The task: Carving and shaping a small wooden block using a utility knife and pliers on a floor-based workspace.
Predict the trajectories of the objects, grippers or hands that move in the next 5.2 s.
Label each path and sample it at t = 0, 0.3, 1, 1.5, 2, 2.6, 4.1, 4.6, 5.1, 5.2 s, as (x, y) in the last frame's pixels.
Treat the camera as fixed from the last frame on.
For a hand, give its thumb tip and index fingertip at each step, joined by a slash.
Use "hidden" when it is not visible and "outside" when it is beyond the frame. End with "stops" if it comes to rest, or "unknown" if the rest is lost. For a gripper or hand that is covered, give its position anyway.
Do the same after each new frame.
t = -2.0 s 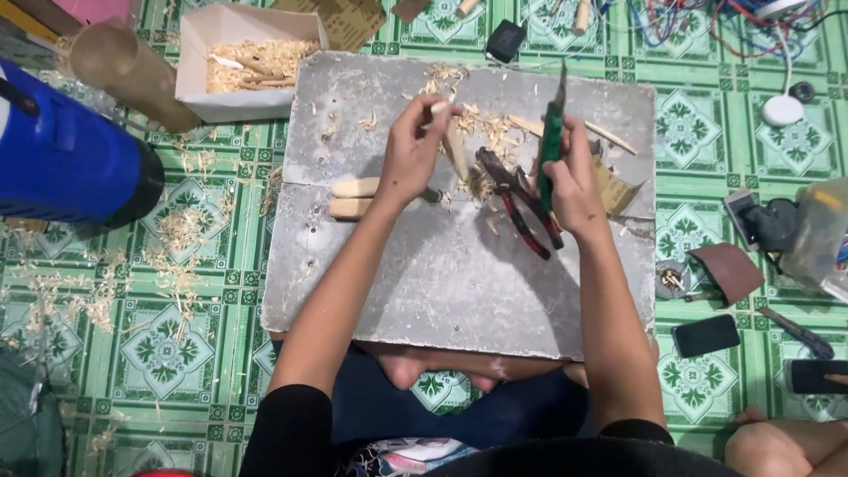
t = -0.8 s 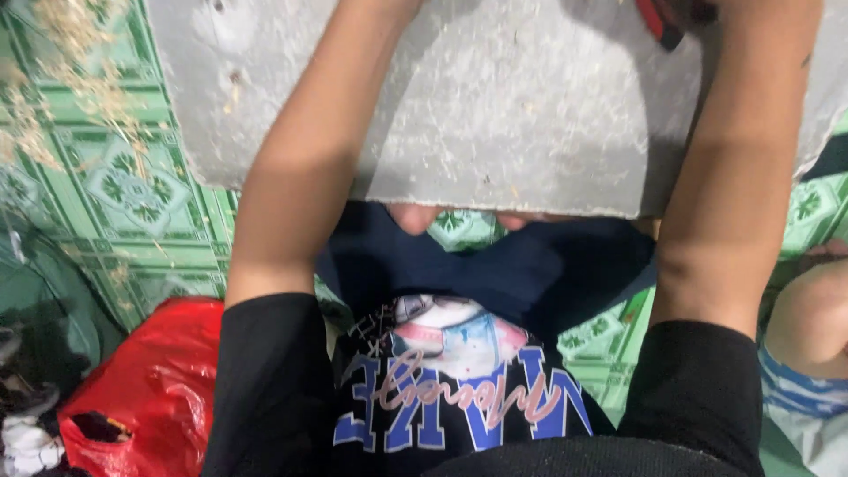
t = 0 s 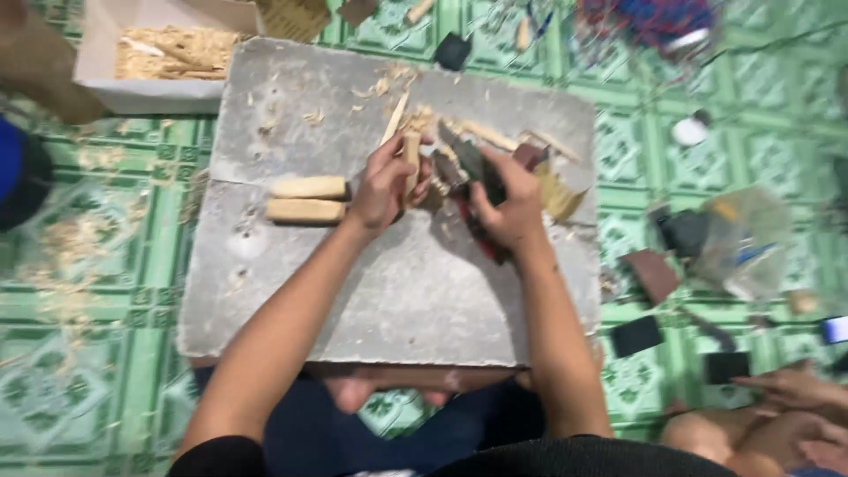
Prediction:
green utility knife: (474, 164) (482, 165) (472, 158) (445, 161) (484, 170) (486, 170) (489, 162) stops
small wooden block: (411, 162) (415, 158) (418, 138) (390, 153) (447, 162) (444, 144) (438, 147) (437, 138) (440, 147) (439, 148)
left hand: (414, 167)/(429, 138) (420, 164)/(437, 133) (425, 153)/(438, 101) (401, 167)/(404, 115) (454, 175)/(456, 126) (444, 170)/(461, 117) (472, 149)/(449, 153) (470, 147)/(451, 133) (476, 155)/(459, 146) (478, 157)/(457, 148)
right hand: (473, 184)/(480, 150) (481, 185)/(485, 151) (473, 177)/(476, 142) (455, 180)/(447, 143) (478, 188)/(474, 153) (484, 183)/(485, 152) (488, 169)/(492, 140) (485, 174)/(491, 144) stops

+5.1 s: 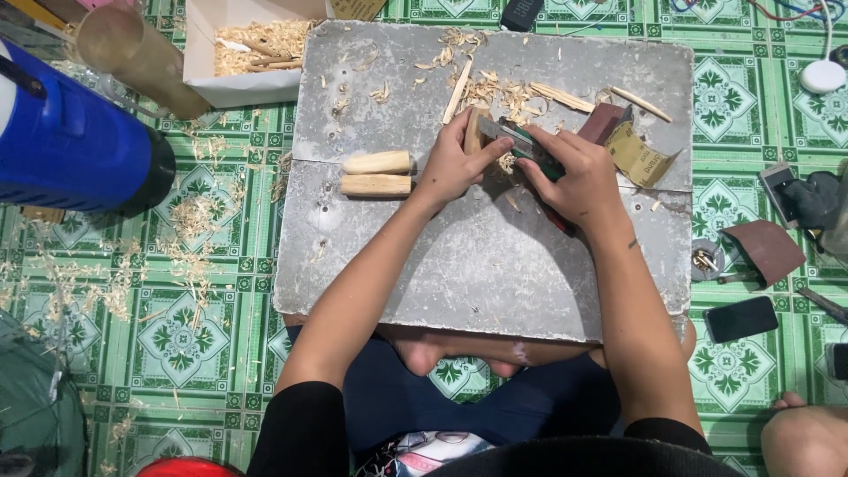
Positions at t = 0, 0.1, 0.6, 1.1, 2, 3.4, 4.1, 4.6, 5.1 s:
green utility knife: (527, 146) (527, 147) (534, 143) (526, 156) (531, 149) (523, 163) (517, 149) (510, 143) (510, 150)
small wooden block: (473, 134) (472, 135) (464, 129) (488, 129) (490, 138) (474, 117) (480, 117) (486, 116) (487, 123)
left hand: (510, 138)/(493, 131) (511, 140)/(492, 134) (506, 136)/(479, 129) (517, 153)/(509, 107) (521, 148)/(507, 133) (503, 145)/(494, 90) (508, 144)/(499, 93) (509, 146)/(501, 90) (507, 143)/(511, 107)
right hand: (524, 159)/(523, 128) (525, 159)/(524, 128) (526, 156)/(530, 125) (521, 168)/(522, 137) (527, 163)/(528, 130) (552, 191)/(521, 135) (540, 158)/(523, 126) (517, 166)/(513, 127) (528, 164)/(540, 149)

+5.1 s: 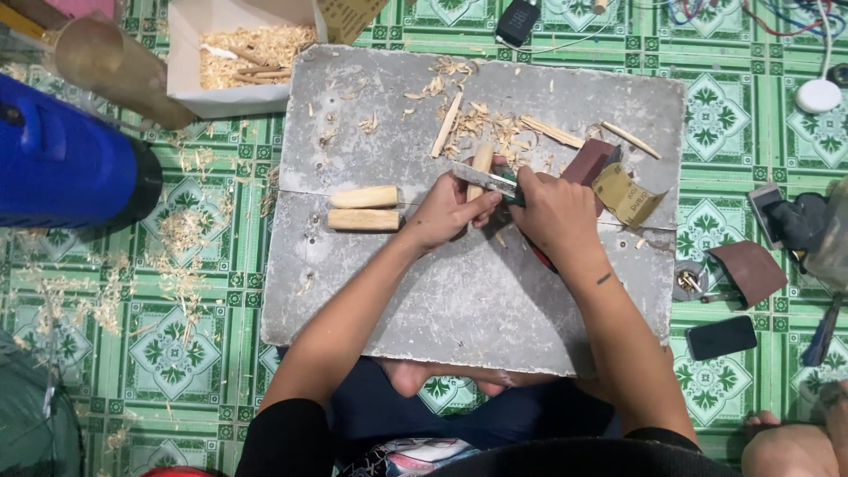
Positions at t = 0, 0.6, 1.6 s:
left hand: (499, 196)/(505, 156) (503, 197)/(493, 200) (514, 205)/(496, 196)

